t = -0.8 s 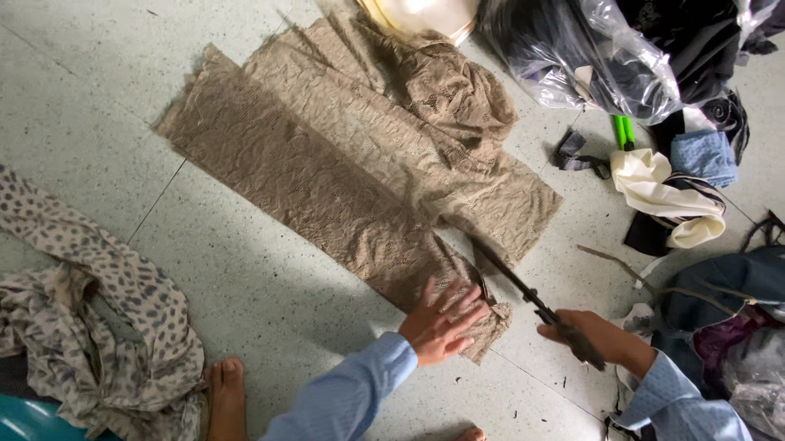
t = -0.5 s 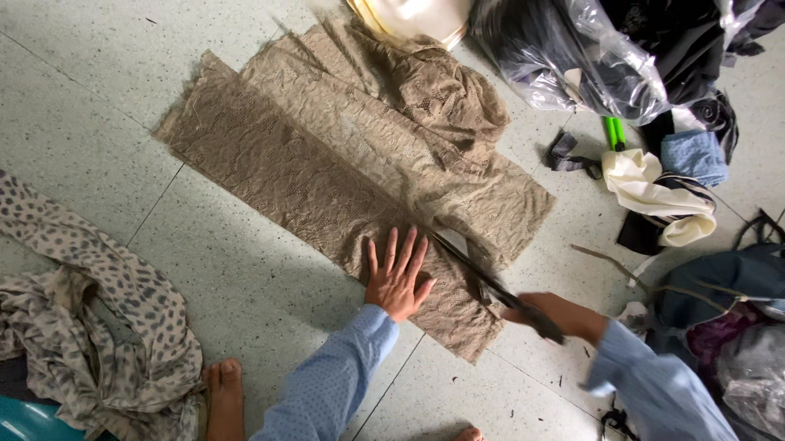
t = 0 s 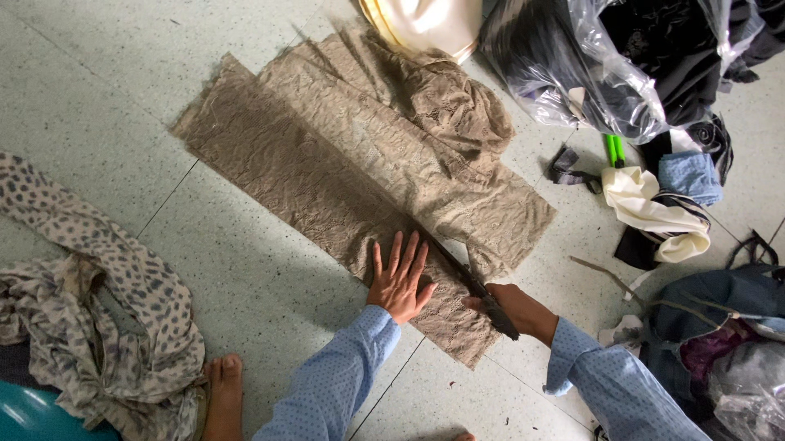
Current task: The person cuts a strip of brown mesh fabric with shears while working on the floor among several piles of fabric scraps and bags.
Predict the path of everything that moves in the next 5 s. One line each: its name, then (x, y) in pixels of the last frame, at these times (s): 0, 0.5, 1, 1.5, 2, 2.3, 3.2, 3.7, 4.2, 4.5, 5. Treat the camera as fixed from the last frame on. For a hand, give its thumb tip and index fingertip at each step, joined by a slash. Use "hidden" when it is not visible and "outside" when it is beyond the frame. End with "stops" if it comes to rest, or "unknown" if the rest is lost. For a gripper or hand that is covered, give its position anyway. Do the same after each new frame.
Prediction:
large dark shears: (467, 279) (458, 266) (448, 251) (433, 237) (410, 219) (408, 209) (381, 195) (371, 180) (366, 177) (353, 167) (344, 156)
left hand: (433, 286)/(427, 245) (435, 286)/(428, 245) (436, 287)/(429, 246) (437, 286)/(429, 250) (439, 286)/(429, 246) (439, 285)/(429, 243) (325, 213)/(302, 155) stops
right hand: (460, 306)/(485, 311) (450, 296)/(472, 300) (448, 280)/(472, 290) (433, 268)/(446, 266) (396, 243)/(426, 251) (407, 238)/(422, 241) (377, 217)/(404, 228) (372, 198)/(401, 213) (373, 194)/(391, 214) (356, 181)/(381, 209) (336, 177)/(368, 189)

